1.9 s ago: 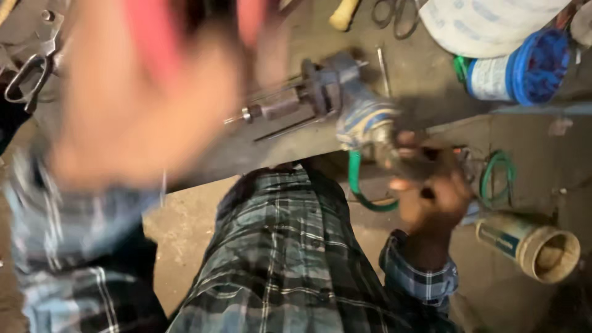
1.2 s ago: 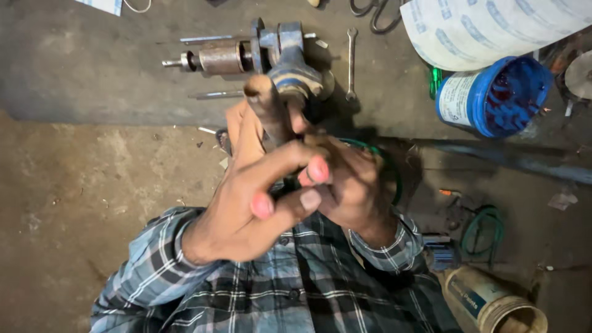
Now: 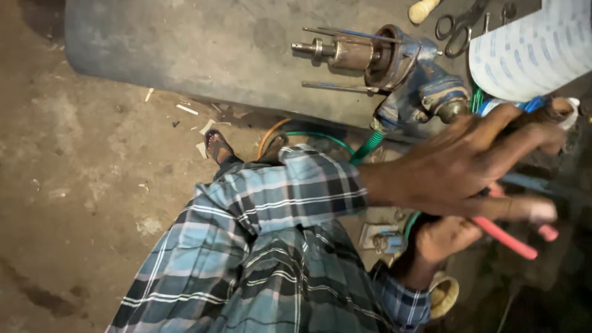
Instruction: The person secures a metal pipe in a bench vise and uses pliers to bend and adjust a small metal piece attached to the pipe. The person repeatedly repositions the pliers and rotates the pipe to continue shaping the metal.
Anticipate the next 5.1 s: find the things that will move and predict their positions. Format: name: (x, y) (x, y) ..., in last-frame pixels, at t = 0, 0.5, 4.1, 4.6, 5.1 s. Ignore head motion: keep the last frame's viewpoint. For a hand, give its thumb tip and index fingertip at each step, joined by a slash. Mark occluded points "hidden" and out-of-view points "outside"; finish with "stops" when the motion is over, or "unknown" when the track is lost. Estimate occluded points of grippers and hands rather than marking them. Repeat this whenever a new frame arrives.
red and black handled pliers: (495, 217) (503, 270) outside outside outside
blue water pump with metal pipe and green hose: (426, 93) (428, 112) hidden outside outside
left hand: (528, 216)/(558, 160) (548, 160)/outside unknown
right hand: (460, 204)/(475, 193) (489, 271)/(512, 265) outside outside outside

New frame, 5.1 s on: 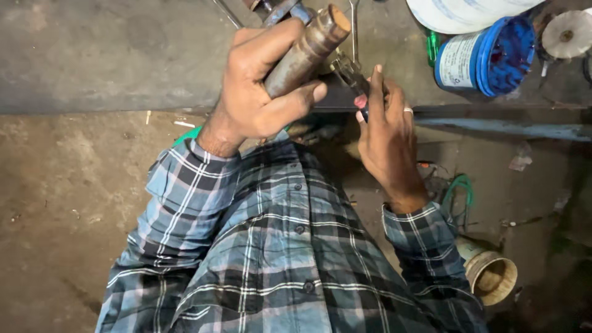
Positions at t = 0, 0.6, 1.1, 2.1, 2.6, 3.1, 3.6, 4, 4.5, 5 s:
red and black handled pliers: (357, 88) (354, 90) (324, 104) (298, 102) (300, 105) (295, 100) (299, 105) (301, 105) (303, 102) (313, 102)
blue water pump with metal pipe and green hose: (291, 46) (284, 54) (228, 69) stops
left hand: (317, 84)/(300, 63) (307, 98)/(291, 77) (255, 188)/(210, 174) (286, 85)/(304, 87) (286, 72)/(300, 92) (297, 86)/(304, 88) (296, 74)/(302, 88) (299, 80)/(306, 89) (310, 85)/(314, 80) (318, 87)/(318, 82)
right hand: (361, 114)/(378, 59) (363, 111)/(374, 69) (339, 112)/(321, 109) (308, 127)/(312, 102) (336, 98)/(308, 111) (321, 114)/(300, 119) (311, 132)/(310, 117) (311, 138)/(318, 115) (327, 127)/(307, 125) (316, 161)/(336, 108)

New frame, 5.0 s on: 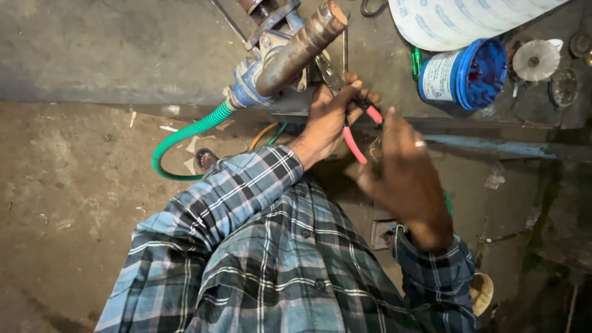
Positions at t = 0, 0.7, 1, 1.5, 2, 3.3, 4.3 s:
red and black handled pliers: (350, 104) (350, 113) (351, 113) (349, 118) (352, 107) (349, 117) (353, 116)
left hand: (358, 87)/(356, 82) (349, 70)/(356, 88) (347, 71)/(351, 90) (348, 69)/(348, 94) (352, 79)/(353, 84) (347, 69)/(352, 91) (359, 80)/(356, 94)
right hand: (359, 168)/(390, 107) (380, 132)/(356, 129) (352, 151)/(379, 120) (366, 153)/(359, 138) (379, 144)/(347, 145) (341, 159)/(376, 117) (379, 136)/(351, 138)

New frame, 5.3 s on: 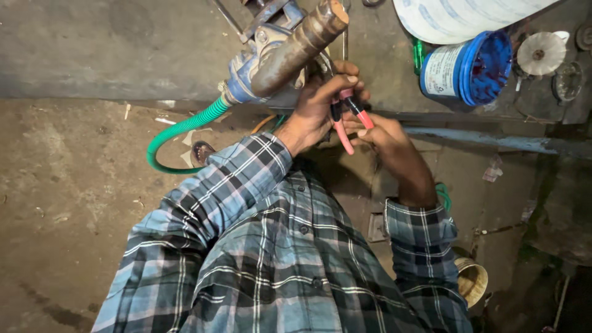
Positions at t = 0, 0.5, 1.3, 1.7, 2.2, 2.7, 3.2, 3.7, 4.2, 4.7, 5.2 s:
red and black handled pliers: (343, 102) (350, 100) (345, 104) (350, 109) (353, 107) (360, 109) (358, 110) (356, 106) (363, 108) (361, 109) (357, 114)
left hand: (349, 79)/(353, 72) (354, 73)/(358, 78) (355, 73)/(353, 81) (349, 60)/(346, 83) (356, 61)/(360, 84) (369, 70)/(363, 81) (373, 74)/(363, 85) (367, 71)/(363, 83) (372, 63)/(364, 77) (369, 69)/(375, 76) (366, 61)/(372, 75)
right hand: (367, 131)/(346, 118) (375, 102)/(347, 118) (373, 145)/(332, 136) (341, 157)/(372, 114) (348, 148)/(378, 105) (372, 138)/(356, 127) (370, 140)/(343, 127) (354, 141)/(353, 129) (370, 142)/(377, 120) (391, 129)/(352, 136) (355, 145)/(373, 116)

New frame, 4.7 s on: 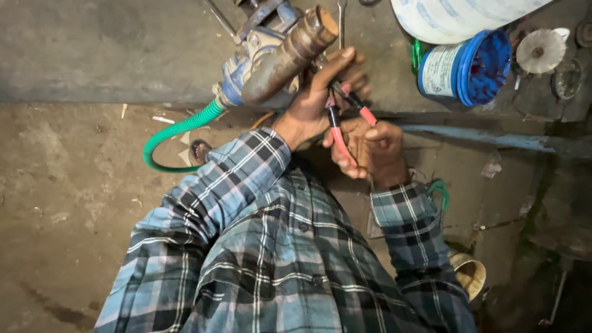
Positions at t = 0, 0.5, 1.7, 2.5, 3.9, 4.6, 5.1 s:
red and black handled pliers: (340, 100) (336, 105) (348, 103) (347, 100) (353, 99) (355, 106) (356, 105)
left hand: (346, 56)/(354, 63) (342, 48)/(350, 63) (351, 59)/(351, 61) (349, 49)/(356, 60) (358, 62)/(363, 62) (357, 73)/(368, 68) (358, 71)/(371, 66)
right hand: (371, 121)/(333, 128) (335, 138)/(355, 107) (369, 127)/(343, 125) (350, 139)/(372, 107) (357, 135)/(361, 121) (360, 127)/(368, 129) (363, 127)/(369, 130)

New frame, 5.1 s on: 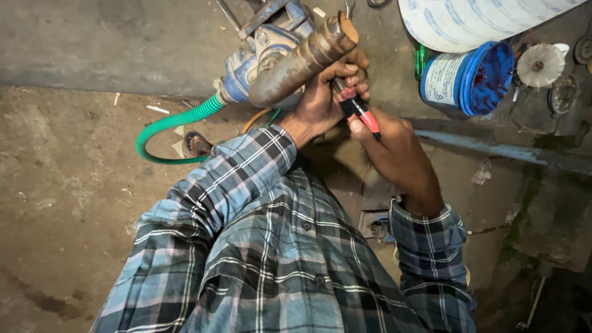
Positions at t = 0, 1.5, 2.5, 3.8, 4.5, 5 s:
left hand: (353, 65)/(366, 61) (357, 58)/(360, 63) (366, 46)/(364, 63) (373, 57)/(366, 67) stops
right hand: (355, 123)/(362, 126) (367, 129)/(339, 125) (354, 143)/(371, 109) (362, 144)/(368, 120) (354, 151)/(370, 122) (374, 131)/(344, 131)

